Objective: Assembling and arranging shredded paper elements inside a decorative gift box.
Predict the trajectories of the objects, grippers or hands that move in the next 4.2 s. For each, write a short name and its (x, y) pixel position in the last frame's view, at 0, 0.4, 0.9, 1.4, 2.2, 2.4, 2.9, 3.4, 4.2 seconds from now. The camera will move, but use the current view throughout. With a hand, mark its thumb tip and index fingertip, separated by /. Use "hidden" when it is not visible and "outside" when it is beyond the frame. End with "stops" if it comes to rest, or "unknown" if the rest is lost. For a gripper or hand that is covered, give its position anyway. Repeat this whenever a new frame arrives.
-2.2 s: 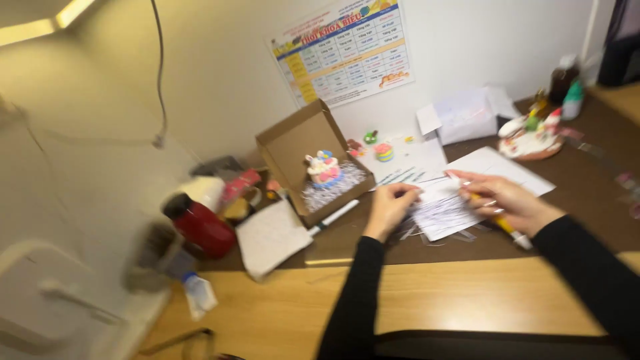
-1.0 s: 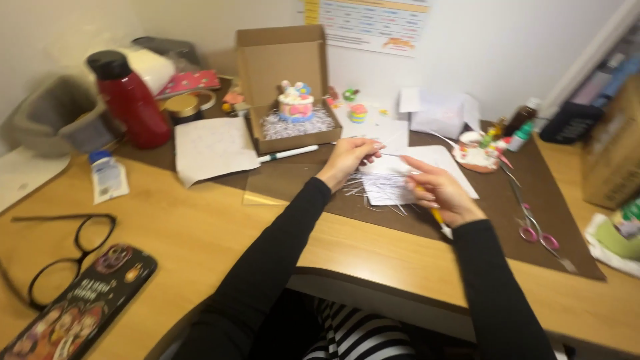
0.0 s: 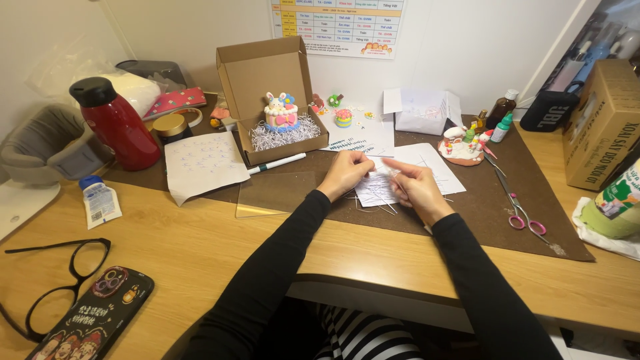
yellow sculpting tool with white tips: (412, 201) (441, 185) (411, 201) (429, 190) (431, 189) (413, 196) (410, 203) (415, 200) (421, 195)
thin white paper strip: (378, 157) (376, 156) (380, 163) (379, 157) (376, 159) (383, 158) (381, 164) (262, 126) hidden
left hand: (375, 167)/(374, 171) (363, 160)/(359, 165) (376, 164)/(380, 165) (366, 158)/(370, 161) (366, 159)/(369, 161) (377, 163)/(383, 160) (375, 162)/(380, 160) (266, 122)/(266, 124) (346, 175)/(350, 167)
right hand: (393, 177)/(385, 160) (458, 156)/(469, 135) (390, 175)/(381, 156) (426, 161)/(430, 136) (425, 161)/(433, 137) (398, 165)/(390, 150) (390, 175)/(381, 151) (399, 171)/(394, 153) (410, 164)/(406, 154)

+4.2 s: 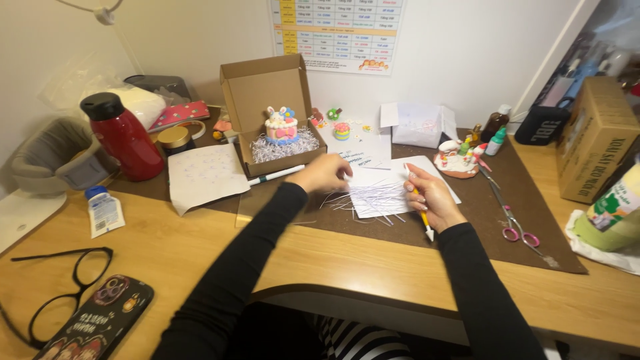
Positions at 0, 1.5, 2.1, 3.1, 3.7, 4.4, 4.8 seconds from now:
yellow sculpting tool with white tips: (421, 206) (423, 201) (413, 209) (407, 207) (427, 198) (411, 203) (433, 193)
thin white paper strip: hidden (374, 166) (379, 166) (377, 172) (377, 167) (377, 167) (303, 131)
left hand: (346, 186)/(350, 178) (359, 179)/(365, 177) (372, 171)/(376, 169) (373, 172)/(377, 173) (370, 173)/(367, 179) (373, 176)/(374, 182) (303, 137)/(301, 137)
right hand: (410, 176)/(406, 165) (410, 169)/(401, 156) (395, 174)/(388, 158) (388, 183)/(381, 166) (429, 167)/(423, 145) (396, 182)/(388, 165) (434, 172)/(440, 151)

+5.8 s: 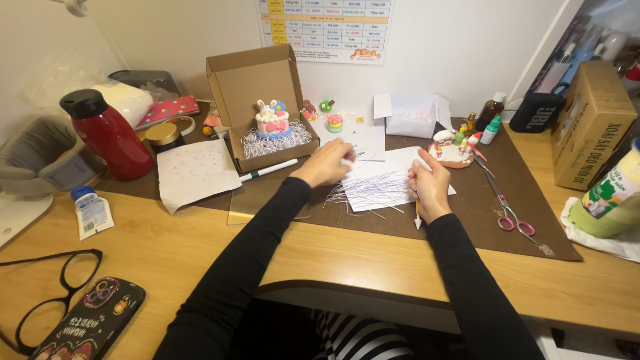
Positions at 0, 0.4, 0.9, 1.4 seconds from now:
yellow sculpting tool with white tips: (417, 196) (418, 196) (419, 197) (409, 212)
thin white paper strip: hidden (378, 176) (362, 175) (355, 172)
left hand: (347, 169)/(350, 162) (374, 181)/(373, 179) (358, 173)/(369, 165) (345, 154)/(354, 166)
right hand: (416, 164)/(422, 152) (415, 166)/(420, 153) (416, 164)/(420, 152) (379, 192)/(363, 183)

